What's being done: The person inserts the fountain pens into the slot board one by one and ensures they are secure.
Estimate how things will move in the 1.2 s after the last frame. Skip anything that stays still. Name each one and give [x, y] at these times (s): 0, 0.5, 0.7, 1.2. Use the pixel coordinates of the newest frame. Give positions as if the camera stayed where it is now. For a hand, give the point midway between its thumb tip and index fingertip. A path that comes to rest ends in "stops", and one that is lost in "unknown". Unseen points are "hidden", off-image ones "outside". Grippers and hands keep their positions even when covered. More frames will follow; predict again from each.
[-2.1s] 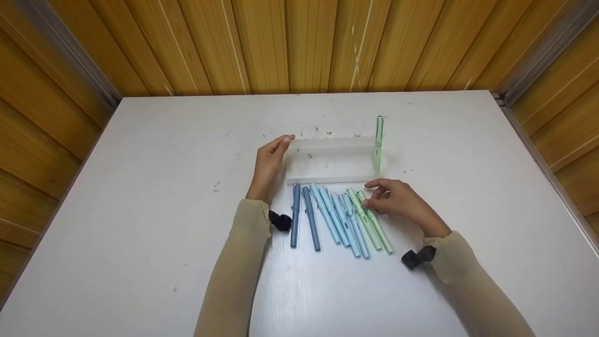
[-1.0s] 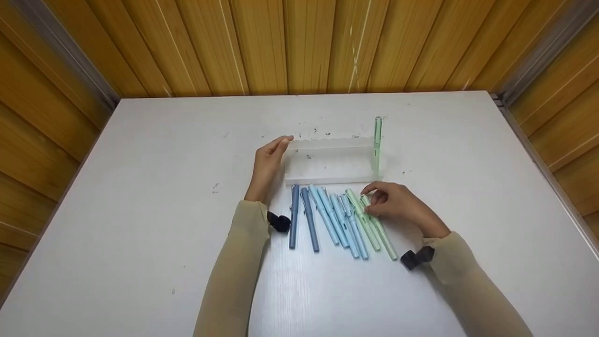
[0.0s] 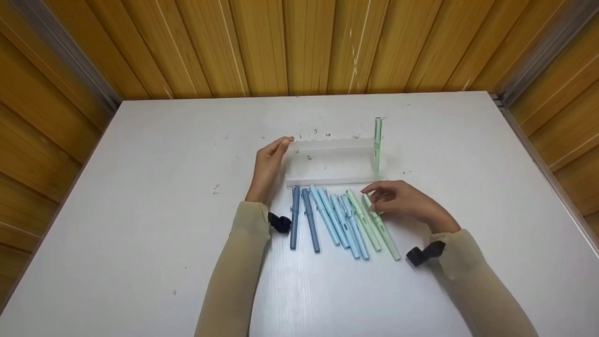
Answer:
light green fountain pen: [382, 227] [380, 217] [378, 207] [376, 180]
right hand: [373, 205] [374, 193] [375, 184] [377, 156]

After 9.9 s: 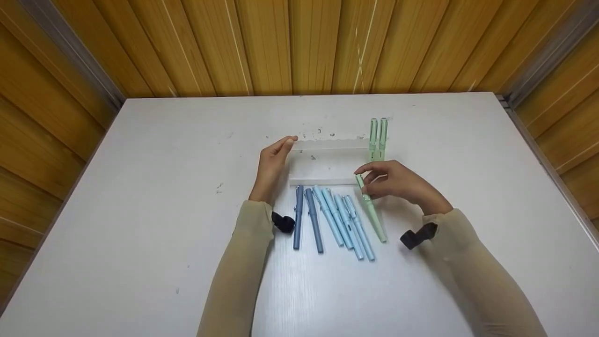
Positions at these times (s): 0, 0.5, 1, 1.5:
light green fountain pen: [371, 208] [369, 193] [367, 177] [367, 162]
right hand: [364, 186] [366, 171] [368, 155] [371, 139]

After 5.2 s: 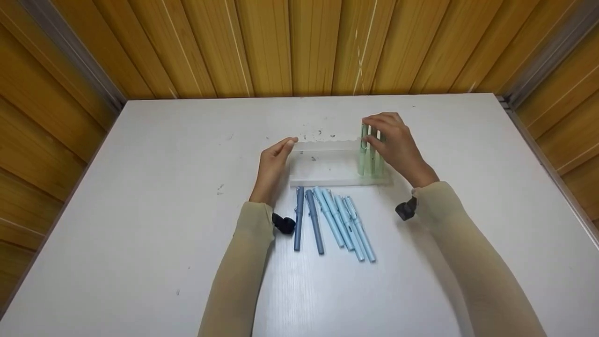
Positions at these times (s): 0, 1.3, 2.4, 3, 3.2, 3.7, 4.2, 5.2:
right hand: [368, 132] [373, 128] [357, 182] [355, 202] [354, 203] [353, 209] stops

